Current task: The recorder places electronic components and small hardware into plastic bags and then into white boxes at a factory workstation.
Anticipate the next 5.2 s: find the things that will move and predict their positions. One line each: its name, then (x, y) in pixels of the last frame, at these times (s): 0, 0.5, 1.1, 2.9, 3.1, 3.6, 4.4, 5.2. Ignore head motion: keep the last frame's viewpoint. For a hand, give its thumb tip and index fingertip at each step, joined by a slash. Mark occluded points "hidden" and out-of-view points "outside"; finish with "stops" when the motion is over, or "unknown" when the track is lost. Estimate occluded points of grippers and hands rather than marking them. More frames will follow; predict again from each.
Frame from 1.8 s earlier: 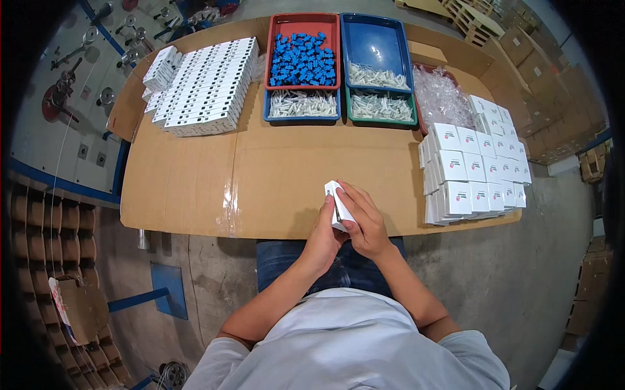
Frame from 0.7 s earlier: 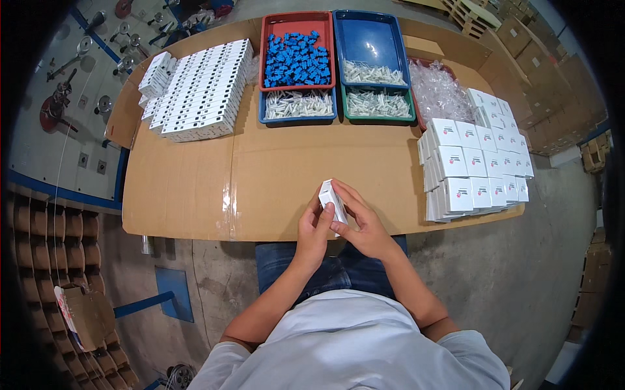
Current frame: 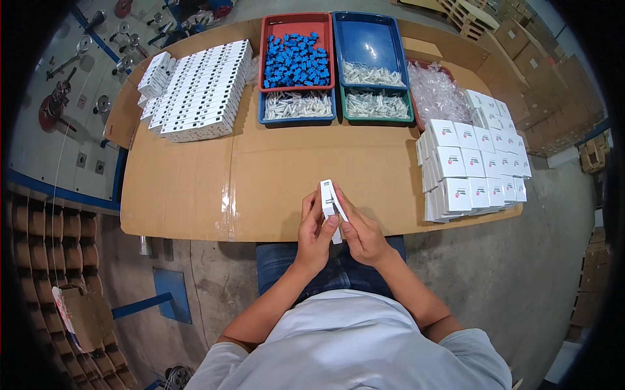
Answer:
white square switch base: (328, 205) (306, 203) (294, 178) (300, 178) stops
white square cover plate: (339, 207) (354, 197) (369, 176) (365, 170) stops
small clear plastic bag: hidden hidden hidden hidden (456, 96) (392, 172) (355, 191) (348, 181)
left hand: (336, 216)/(325, 187) (295, 203)/(305, 191) (300, 181)/(274, 166) (313, 195)/(286, 172) (307, 193)/(284, 172) (385, 176)/(386, 169) (340, 177)/(343, 181) (346, 193)/(342, 188)
right hand: (342, 224)/(340, 192) (366, 203)/(359, 197) (370, 183)/(377, 173) (448, 107)/(453, 101) (453, 97)/(461, 97) (398, 176)/(404, 167) (372, 189)/(367, 184) (357, 196)/(355, 187)

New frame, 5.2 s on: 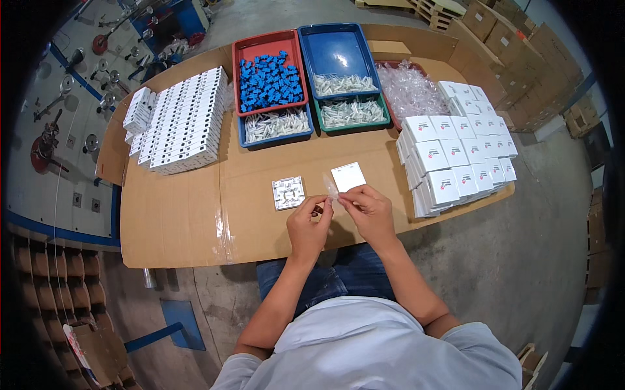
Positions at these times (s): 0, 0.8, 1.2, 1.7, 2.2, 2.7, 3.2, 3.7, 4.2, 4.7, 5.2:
small clear plastic bag: (331, 191) (329, 204) (325, 205) (324, 206) (316, 214) (316, 225) (319, 227) (320, 225) (314, 221) (312, 219) (306, 223)
left hand: (331, 203)/(327, 199) (315, 195)/(317, 191) (304, 196)/(305, 196) (310, 205)/(306, 200) (324, 215)/(318, 201) (321, 223)/(320, 214) (330, 229)/(323, 216) (331, 228)/(323, 211) (327, 222)/(316, 204) (325, 220)/(317, 204) (304, 216)/(313, 209)
right hand: (341, 204)/(339, 196) (343, 201)/(344, 186) (340, 200)/(339, 196) (338, 203)/(335, 204) (330, 204)/(325, 203) (365, 76)/(363, 75) (358, 80)/(358, 76) (367, 78)/(367, 76) (343, 189)/(342, 184) (338, 194)/(338, 192) (358, 112)/(360, 107)

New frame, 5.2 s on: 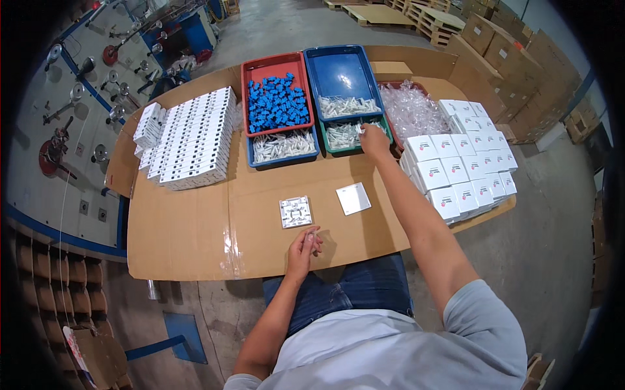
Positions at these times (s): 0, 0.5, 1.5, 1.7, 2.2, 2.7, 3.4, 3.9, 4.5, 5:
small clear plastic bag: (311, 241) (306, 243) (305, 241) (306, 242) (304, 244) (305, 244) (303, 237) (299, 237) (302, 232) (309, 243)
white wall plug with screw: hidden (367, 135) (306, 228) (307, 245) (306, 248) (306, 248) (307, 243) (301, 241) (306, 240) (311, 249)
left hand: (309, 235)/(318, 228) (296, 233)/(311, 230) (288, 227)/(314, 231) (290, 226)/(317, 230) (289, 226)/(313, 232) (290, 225)/(314, 231) (289, 223)/(312, 227) (276, 226)/(306, 222) (282, 221)/(310, 216) (296, 229)/(323, 228)
right hand: (361, 133)/(363, 128) (362, 132)/(365, 131) (310, 223)/(310, 226) (310, 203)/(312, 202) (305, 133)/(305, 134) (300, 137)/(300, 136) (308, 220)/(306, 219) (314, 204)/(308, 203) (360, 174)/(358, 172) (365, 139)/(365, 135)

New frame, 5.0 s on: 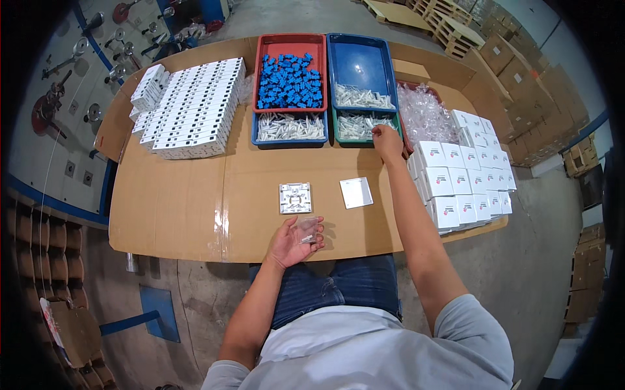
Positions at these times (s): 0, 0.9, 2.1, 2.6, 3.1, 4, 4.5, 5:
white wall plug with screw: hidden hidden (361, 119) (313, 215) (313, 237) stops
white wall plug with screw: hidden hidden hidden hidden hidden (365, 98) (358, 158) (320, 226)
left hand: (294, 215)/(321, 218) (297, 215)/(323, 217) (300, 213)/(324, 215) (299, 216)/(320, 217) (299, 217)/(327, 222) (303, 215)/(329, 222) (301, 213)/(328, 220) (308, 221)/(328, 227)
right hand: (375, 134)/(374, 130) (375, 126)/(375, 125) (360, 124)/(361, 118) (314, 212)/(315, 213) (333, 187)/(331, 194) (363, 101)/(368, 99) (354, 159)/(353, 155) (328, 223)/(327, 219)

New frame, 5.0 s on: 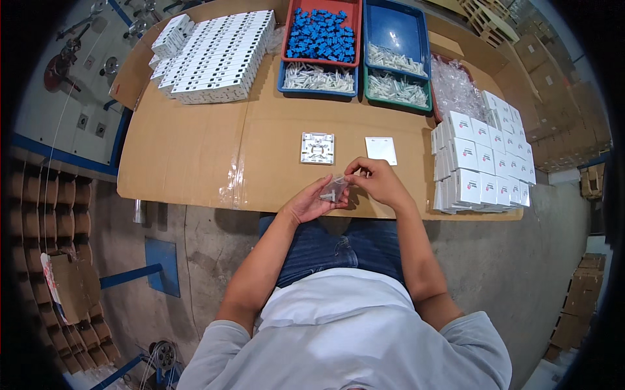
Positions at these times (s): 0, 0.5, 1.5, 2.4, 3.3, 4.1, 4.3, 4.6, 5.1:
small clear plastic bag: (333, 190) (345, 189) (340, 177) (337, 189) (314, 149) (313, 151) (316, 155) (315, 153) (318, 157)
left hand: (328, 174)/(348, 183) (338, 182)/(346, 190) (329, 177)/(332, 171) (332, 181)/(332, 180) (304, 146)/(305, 142) (306, 161)/(305, 154) (308, 161)/(306, 157) (311, 165)/(305, 158) (315, 175)/(312, 164)
right hand: (349, 178)/(348, 174) (350, 185)/(349, 182) (354, 176)/(352, 172) (342, 185)/(342, 182) (325, 160)/(323, 154) (324, 157)/(323, 154) (327, 155)/(325, 154) (326, 152)/(326, 151) (329, 162)/(329, 158)

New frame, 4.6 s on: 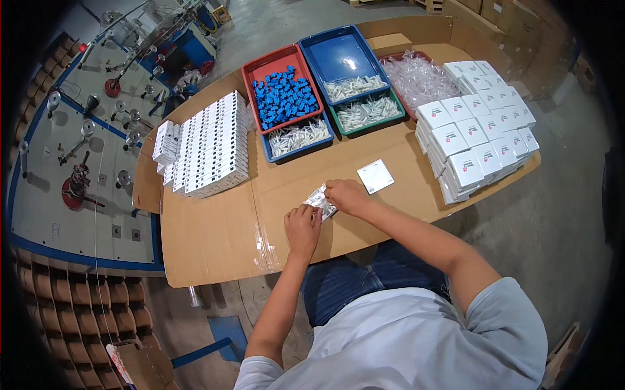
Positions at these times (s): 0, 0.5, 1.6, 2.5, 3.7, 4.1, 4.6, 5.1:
small clear plastic bag: (321, 202) (326, 204) (335, 207) stops
small blue connector: hidden hidden hidden (326, 163) (324, 197) (325, 196) (329, 194) (328, 192)
left hand: (322, 214)/(315, 210) (329, 221)/(322, 213) (336, 222)/(316, 201) (333, 219)/(313, 199) stops
right hand: (331, 197)/(331, 196) (337, 205)/(336, 201) (298, 73)/(296, 69) (332, 168)/(325, 155) (330, 202)/(321, 192) (330, 200)/(324, 190) stops

